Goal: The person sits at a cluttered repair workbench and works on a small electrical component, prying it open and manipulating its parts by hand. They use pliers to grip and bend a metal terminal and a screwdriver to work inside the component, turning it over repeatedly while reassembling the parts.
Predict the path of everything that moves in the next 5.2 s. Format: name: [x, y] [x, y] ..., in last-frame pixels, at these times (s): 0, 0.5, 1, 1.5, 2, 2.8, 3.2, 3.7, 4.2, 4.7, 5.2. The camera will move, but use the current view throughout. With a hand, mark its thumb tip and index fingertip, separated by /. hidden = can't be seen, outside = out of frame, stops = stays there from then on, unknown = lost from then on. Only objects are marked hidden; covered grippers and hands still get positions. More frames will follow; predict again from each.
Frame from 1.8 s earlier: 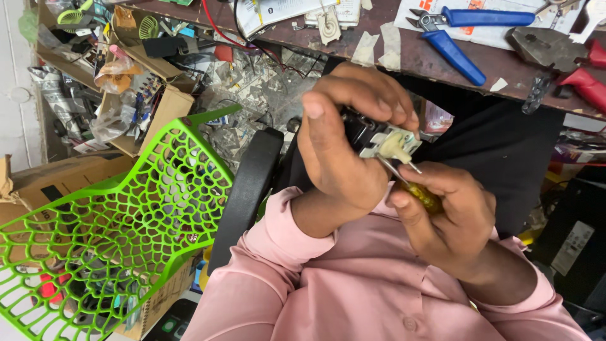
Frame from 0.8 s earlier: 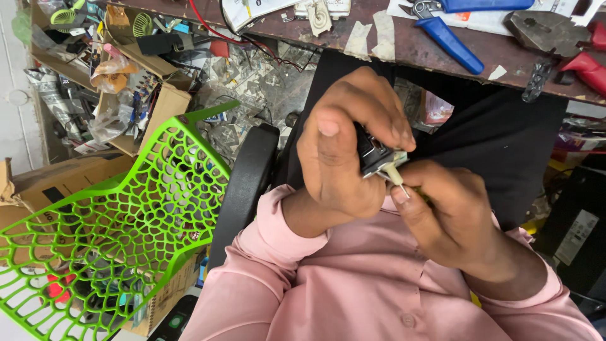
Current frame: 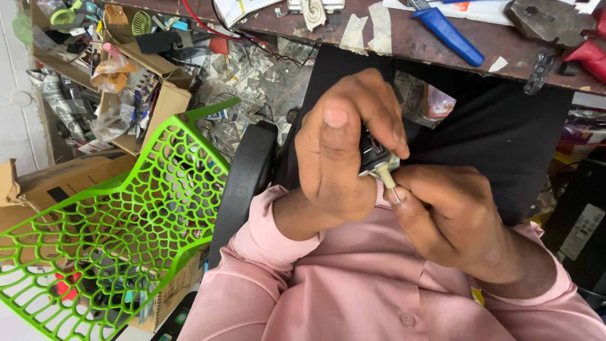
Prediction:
small black and metal thermostat switch with cream shaft: [377, 157] [361, 159] [371, 173] [369, 154] [359, 81] [379, 86] [362, 101] [376, 128] [384, 141] [400, 135] [406, 134]
yellow-handled screwdriver: [392, 188] [380, 186] [383, 184] [386, 183] [485, 68] outside outside hidden hidden hidden hidden
blue-handled wire cutters: [451, 19] [451, 19] [451, 19] [451, 19] [451, 19] outside [374, 113] [394, 142] [423, 151] [445, 151] [451, 148]
left hand: [340, 110]/[392, 143] [288, 126]/[364, 141] [319, 140]/[386, 153] [305, 116]/[378, 132] [301, 56]/[336, 56] [326, 72]/[354, 73] [314, 107]/[338, 89] [332, 147]/[346, 120] [358, 163]/[359, 135] [370, 145]/[375, 124] [370, 145]/[379, 122]
right hand: [397, 190]/[394, 190] [390, 191]/[388, 193] [400, 201]/[395, 200] [394, 192]/[395, 194] [484, 83]/[479, 48] [445, 38]/outside [441, 170]/[467, 99] [418, 181]/[433, 129] [417, 186]/[430, 129] [425, 184]/[439, 130] [425, 178]/[443, 124]

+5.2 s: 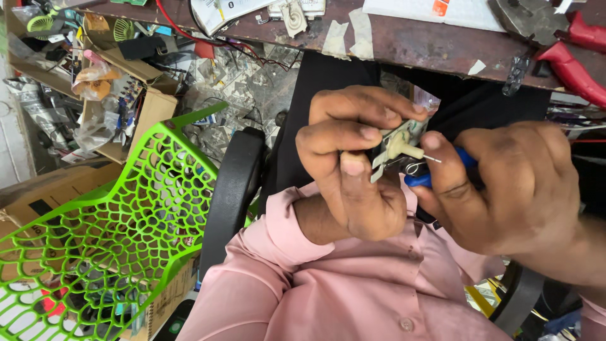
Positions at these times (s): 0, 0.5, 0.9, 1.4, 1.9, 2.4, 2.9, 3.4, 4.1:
small black and metal thermostat switch with cream shaft: [393, 147] [406, 156] [391, 152] [401, 163] [397, 170] [394, 166] [404, 169] [415, 181] [422, 170]
blue-handled wire cutters: [437, 169] [430, 189] [477, 152] [434, 191] [440, 194] [443, 190] [453, 193] [461, 201] [466, 194]
left hand: [357, 159]/[366, 135] [363, 167]/[369, 141] [336, 155]/[356, 133] [350, 176]/[366, 150] [354, 189]/[363, 163] [360, 186]/[361, 160] [370, 187]/[372, 160] [375, 198]/[384, 170] [376, 175]/[382, 150]
right hand: [414, 185]/[429, 133] [404, 198]/[422, 155] [482, 178]/[484, 117] [402, 210]/[425, 181] [416, 210]/[429, 186] [420, 203]/[423, 179] [422, 194]/[433, 182] [434, 205]/[432, 199] [442, 186]/[428, 180]

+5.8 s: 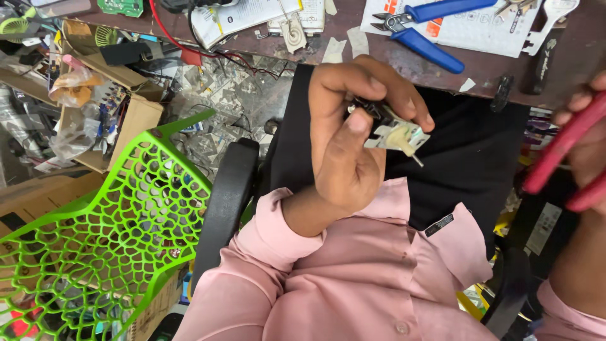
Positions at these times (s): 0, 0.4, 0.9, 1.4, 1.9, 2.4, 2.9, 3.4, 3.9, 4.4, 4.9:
small black and metal thermostat switch with cream shaft: [390, 131] [388, 133] [401, 168] [409, 183] [410, 186] [403, 159] [391, 133] [427, 136] [443, 158] [454, 152] [455, 155]
red-handled combination pliers: [580, 152] [458, 233] [447, 236] [440, 238] [439, 242] [449, 236] [474, 213] [428, 284] [511, 193] stops
left hand: [359, 118]/[375, 104] [364, 103]/[383, 100] [384, 140]/[401, 137] [400, 167]/[402, 161] [403, 173]/[404, 168] [386, 114]/[396, 128] [365, 68]/[381, 95] [427, 82]/[410, 101] [461, 98]/[424, 140] [455, 94]/[442, 125] [459, 99]/[444, 121]
right hand: [537, 132]/[585, 72] [492, 299]/[434, 228] [473, 307]/[423, 245] [467, 309]/[427, 251] [453, 308]/[419, 271] [480, 312]/[423, 261] [505, 285]/[441, 200] [441, 316]/[423, 288] [552, 217]/[523, 152] [547, 229]/[524, 161] [547, 225]/[526, 159]

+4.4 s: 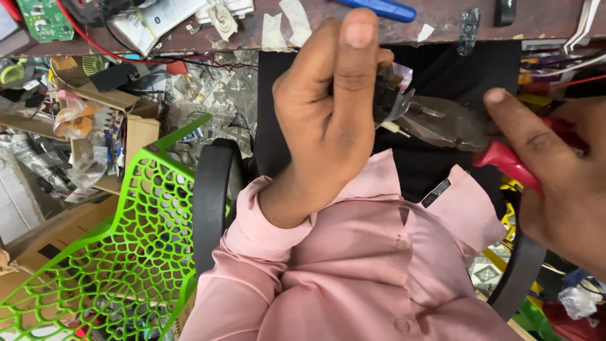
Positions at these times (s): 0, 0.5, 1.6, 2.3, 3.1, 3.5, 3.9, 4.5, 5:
small black and metal thermostat switch with cream shaft: [389, 103] [392, 106] [334, 94] [343, 110] [356, 143] [358, 156] [361, 172] [340, 142] [319, 118]
red-handled combination pliers: [488, 137] [490, 137] [519, 122] [422, 223] [425, 227] [428, 234] [417, 245] [407, 230] [431, 189]
left hand: [363, 33]/[377, 75] [370, 39]/[379, 70] [276, 5]/[322, 42] [263, 36]/[330, 74] [300, 106]/[360, 108] [308, 135]/[362, 125] [314, 157]/[364, 139] [262, 120]/[327, 111] [218, 44]/[299, 84]
right hand: [545, 171]/[502, 99] [545, 167]/[504, 96] [546, 136]/[529, 85] [501, 310]/[413, 249] [498, 320]/[425, 269] [497, 324]/[411, 262] [444, 324]/[367, 247] [473, 331]/[380, 253] [463, 260]/[420, 217]

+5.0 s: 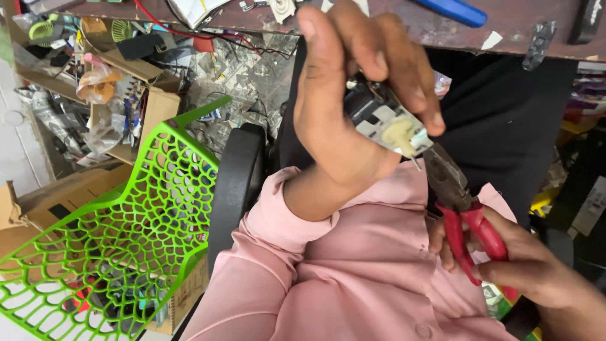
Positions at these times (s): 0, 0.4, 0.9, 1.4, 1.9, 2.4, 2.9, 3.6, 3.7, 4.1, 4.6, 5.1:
small black and metal thermostat switch with cream shaft: [386, 121] [391, 138] [391, 139] [391, 141] [391, 148] [407, 180] [411, 188] [422, 185] [424, 181] [429, 172] [421, 134] [390, 107]
red-handled combination pliers: [459, 205] [464, 197] [462, 195] [459, 195] [462, 198] [492, 254] [469, 279] [466, 271] [466, 267] [464, 262] [473, 261] [472, 221]
left hand: [294, 31]/[371, 83] [300, 32]/[379, 94] [295, 55]/[379, 95] [296, 68]/[379, 108] [300, 74]/[386, 116] [272, 126]/[428, 160] [272, 148]/[433, 181] [314, 153]/[449, 177] [327, 148]/[447, 171] [361, 127]/[448, 164] [352, 49]/[435, 116] [336, 10]/[396, 67]
right hand: [485, 280]/[444, 231] [484, 271]/[443, 218] [481, 265]/[438, 207] [478, 264]/[433, 197] [475, 263]/[441, 210] [519, 315]/[447, 250] [473, 263]/[421, 277] [496, 301]/[436, 301] [508, 318]/[431, 284] outside/[439, 272] [514, 326]/[438, 259] [486, 263]/[432, 217]

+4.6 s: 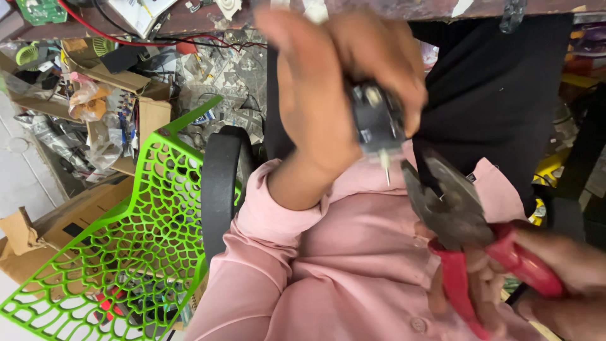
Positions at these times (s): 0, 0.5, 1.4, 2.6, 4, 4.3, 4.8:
small black and metal thermostat switch with cream shaft: [377, 123] [355, 93] [373, 53] [365, 52] [389, 194] [392, 206] [403, 195]
red-handled combination pliers: [471, 241] [468, 198] [446, 193] [432, 193] [452, 230] stops
left hand: [280, 41]/[394, 99] outside/[352, 49] [299, 13]/[342, 29] [306, 22]/[372, 54] [368, 155]/[454, 127] [393, 160]/[454, 138] [417, 150]/[462, 125]
right hand: [517, 305]/[435, 243] [485, 241]/[428, 199] [501, 268]/[420, 210] [484, 263]/[416, 217] [464, 251]/[420, 216] [467, 249]/[417, 225] [474, 252]/[423, 213]

